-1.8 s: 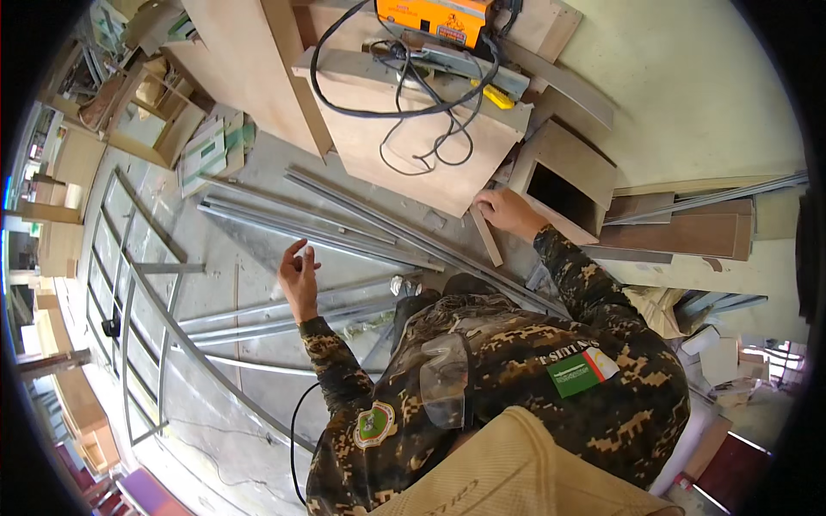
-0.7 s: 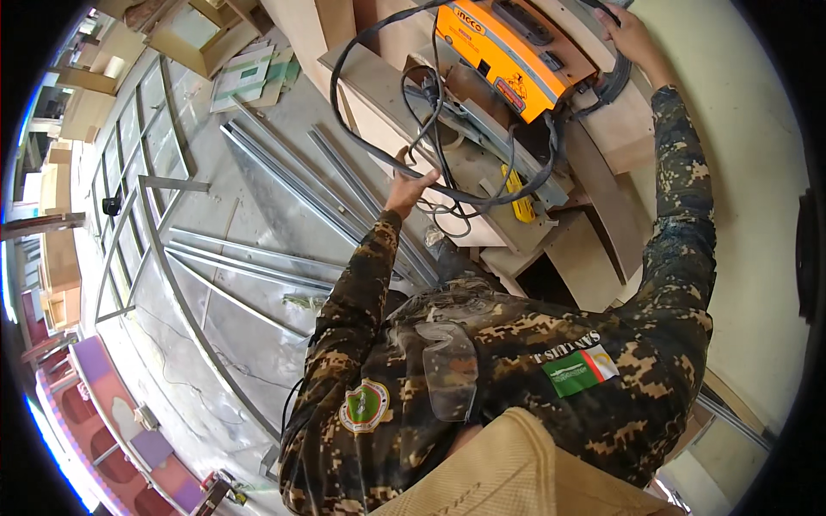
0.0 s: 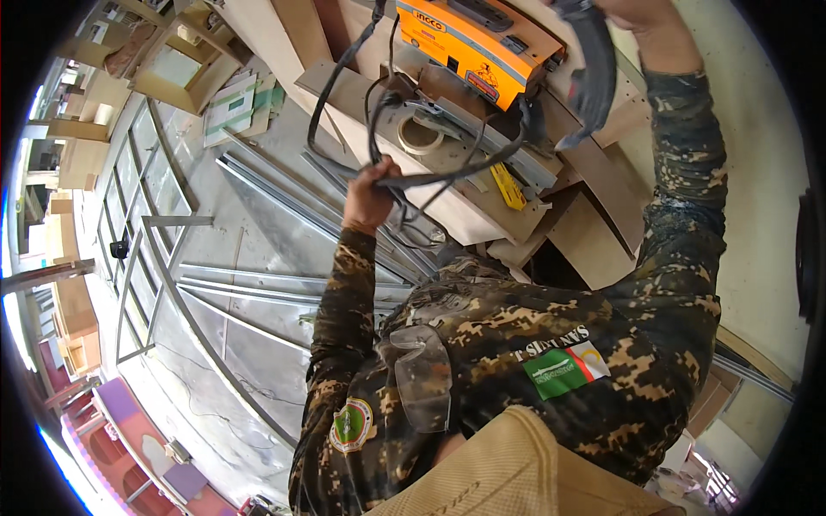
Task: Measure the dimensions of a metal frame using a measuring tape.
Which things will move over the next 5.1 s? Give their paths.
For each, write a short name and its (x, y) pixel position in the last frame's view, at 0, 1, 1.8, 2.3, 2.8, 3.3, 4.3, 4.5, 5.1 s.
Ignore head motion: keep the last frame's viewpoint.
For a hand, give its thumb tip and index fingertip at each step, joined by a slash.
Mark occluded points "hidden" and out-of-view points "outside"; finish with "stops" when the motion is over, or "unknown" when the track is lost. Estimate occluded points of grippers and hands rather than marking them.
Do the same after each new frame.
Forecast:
orange welding machine: (475, 46) (488, 79) (615, 76) (632, 314) (560, 216) (543, 149) outside outside outside
thick black welding cable with electrode holder: (394, 178) (396, 163) (284, 143) (610, 203) (466, 130) (333, 133) (206, 12) (201, 6) outside
black power cord with plug: (390, 129) (391, 92) (246, 66) hidden hidden hidden outside outside outside
thin black ground cable with clamp: hidden hidden (446, 118) hidden hidden hidden outside outside outside
short rectangular metal tube: (503, 148) hidden (514, 223) hidden hidden hidden hidden hidden hidden
left hand: (379, 162)/(388, 160) (399, 103)/(391, 110) outside (730, 159)/(723, 176) (551, 58)/(551, 65) (337, 10)/(354, 15) (215, 1)/(213, 2) outside outside
right hand: outside (488, 31)/(503, 41) outside (712, 279)/(707, 281) (619, 192)/(608, 179) (594, 106)/(586, 104) outside outside outside

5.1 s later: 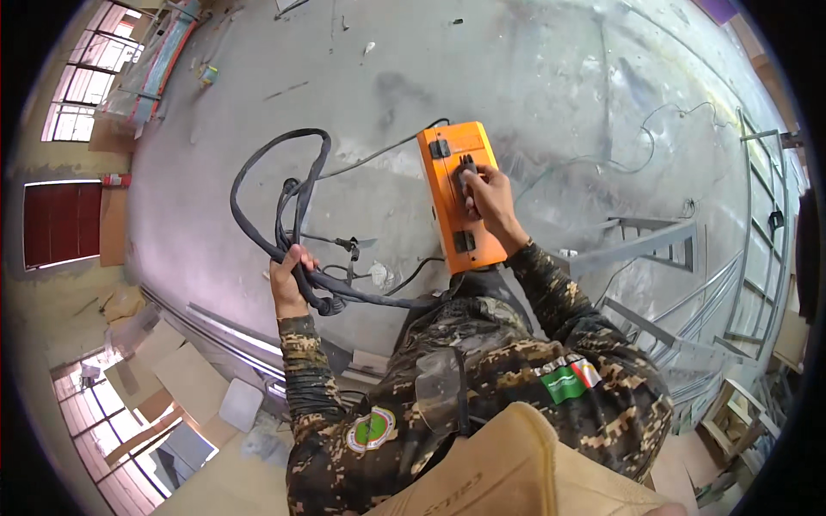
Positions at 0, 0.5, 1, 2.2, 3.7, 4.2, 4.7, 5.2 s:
orange welding machine: (465, 196) (470, 154) (492, 146) stops
thick black welding cable with electrode holder: (281, 232) (336, 152) (412, 141) (399, 195) (432, 290) (445, 320) (447, 297) (447, 297)
black power cord with plug: (294, 191) (390, 79) (448, 87) (446, 135) (410, 121) (432, 80) (451, 82) (423, 73)
thin black ground cable with clamp: (346, 245) (389, 163) hidden (440, 163) (423, 166) (455, 152) stops
short rectangular metal tube: hidden hidden (438, 106) (429, 126) stops
left hand: (298, 243)/(303, 251) (393, 111)/(386, 109) (449, 112)/(445, 109) (437, 159)/(432, 159) (408, 110)/(402, 115) (441, 81)/(433, 77) (453, 75)/(445, 73) (413, 69)/(408, 73)
right hand: (469, 171)/(466, 172) (476, 124)/(478, 124) (492, 126)/(492, 128) (493, 126)/(492, 126) (461, 199)/(463, 194) (447, 290)/(437, 286) (425, 204)/(419, 203) (426, 121)/(428, 116)

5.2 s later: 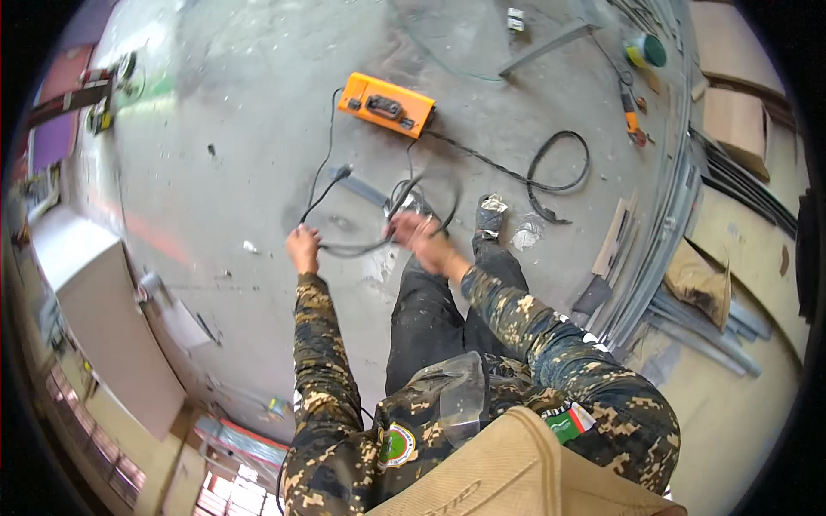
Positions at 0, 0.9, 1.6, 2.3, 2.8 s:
black power cord with plug: (316, 213) (371, 200) (356, 92) (336, 74) (334, 70)
left hand: (306, 217)/(311, 221) (356, 240)/(360, 232) (364, 92)/(375, 95) (332, 71)/(339, 74) (333, 65)/(336, 64)
right hand: (403, 226)/(392, 218) (402, 140)/(386, 146) (475, 121)/(472, 119) (520, 61)/(518, 65) (532, 74)/(559, 85)

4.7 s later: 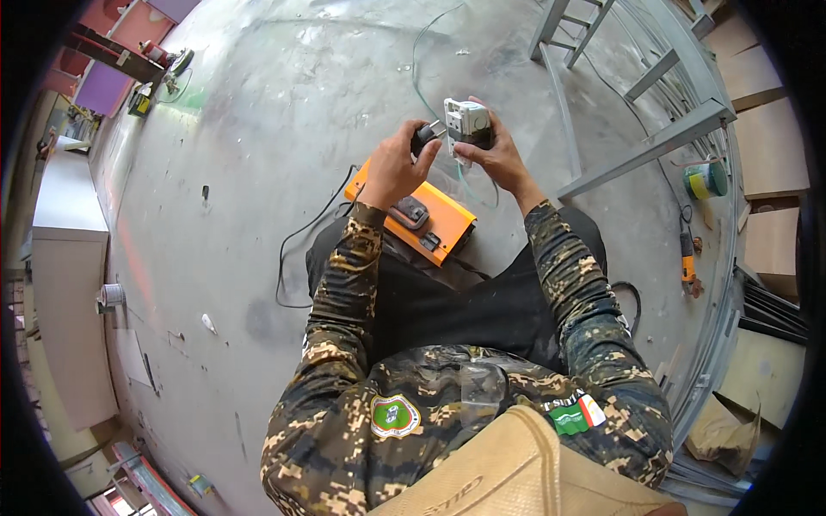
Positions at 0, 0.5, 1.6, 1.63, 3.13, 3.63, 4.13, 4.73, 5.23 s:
orange welding machine: (419, 217) (419, 217) (419, 217) (419, 217) (411, 210) (406, 209) (415, 203) (486, 209) (509, 203)
black power cord with plug: (423, 137) (428, 153) (416, 130) (420, 129) (329, 225) stops
white extension socket with green cord: (467, 125) (461, 141) (489, 116) (493, 116) (408, 117) stops
left hand: (437, 141)/(425, 126) (429, 148)/(423, 147) (382, 148)/(382, 151) (379, 141)/(379, 148) (415, 226)/(414, 220) (412, 243)/(409, 229) (431, 232)/(423, 212) (516, 222)/(496, 213) (581, 250)/(574, 225)
right hand: (458, 146)/(472, 100) (443, 175)/(458, 114) (470, 134)/(493, 107) (475, 132)/(500, 108) (428, 265)/(431, 208) (429, 266)/(431, 209) (427, 264)/(440, 203) (528, 249)/(532, 199) (555, 229)/(557, 202)

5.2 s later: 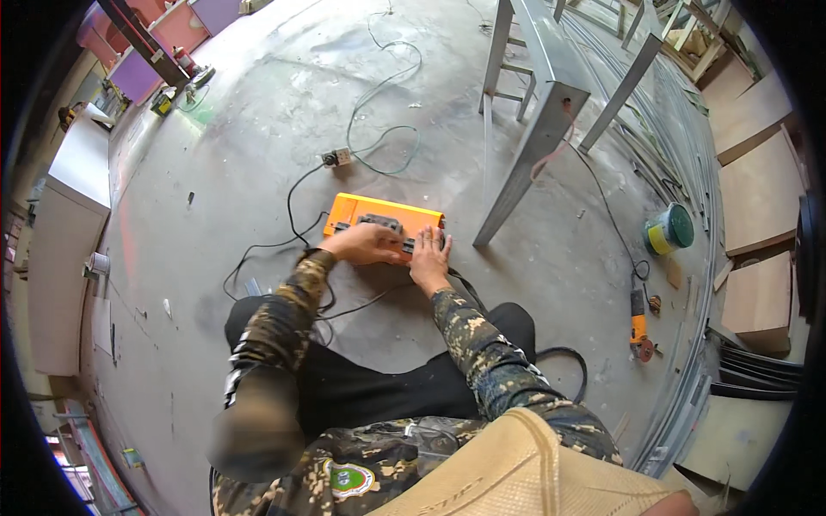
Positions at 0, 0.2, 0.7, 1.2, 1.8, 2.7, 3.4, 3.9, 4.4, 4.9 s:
thin black ground cable with clamp: (361, 306) (361, 306) (361, 306) (361, 306) (260, 327) (280, 266) hidden hidden hidden (660, 97)
short rectangular metal tube: (254, 288) (254, 288) (254, 288) (254, 288) (259, 309) (243, 187) (382, 248) (538, 197) (577, 156) (601, 116)
left hand: (396, 257)/(400, 236) (337, 252)/(337, 235) (279, 306)/(276, 308) (313, 349)/(311, 341) (277, 331)/(273, 340) (260, 232)/(237, 211) (277, 263)/(284, 228) (498, 272)/(461, 281) (577, 193)/(536, 202) (634, 160)/(602, 181)
right hand: (419, 253)/(423, 227) (420, 256)/(426, 232) (404, 264)/(409, 237) (400, 312)/(400, 287) (393, 295)/(397, 274) (381, 292)/(383, 268) (550, 418)/(552, 399) outside (746, 205)/(738, 216) (660, 53)/(656, 63)

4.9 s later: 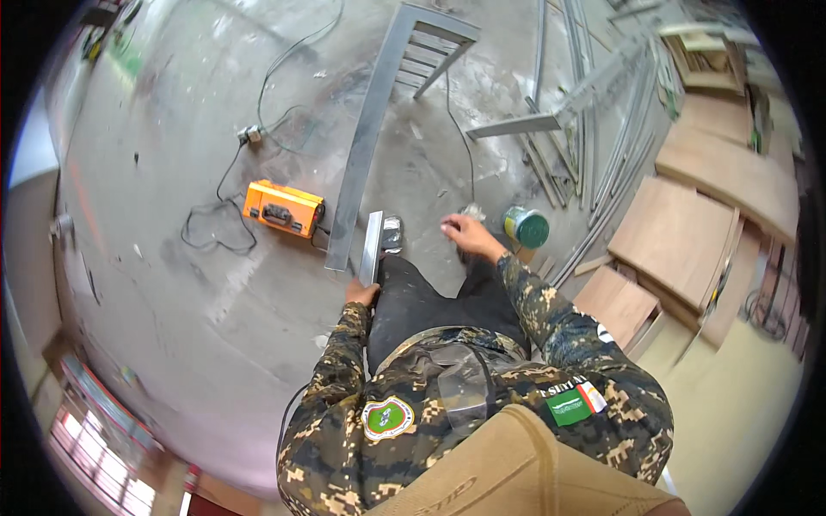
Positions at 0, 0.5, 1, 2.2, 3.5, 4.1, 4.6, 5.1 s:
thin black ground cable with clamp: (336, 284) (373, 247) (413, 263) (433, 264) (432, 223) stops
short rectangular metal tube: (370, 248) (396, 251) (405, 284) (412, 224) (445, 176) stops
left hand: (378, 281)/(361, 279) (420, 276)/(401, 280) (427, 289)/(419, 298) (417, 247)/(406, 246) (398, 181)/(386, 186) (380, 207)/(361, 208) stops
right hand: (443, 225)/(444, 219) (449, 165)/(448, 168) (398, 144)/(386, 143) (422, 150)/(421, 124) (456, 70)/(443, 64) (470, 83)/(478, 74) (472, 79)/(466, 74) (471, 77)/(470, 76)

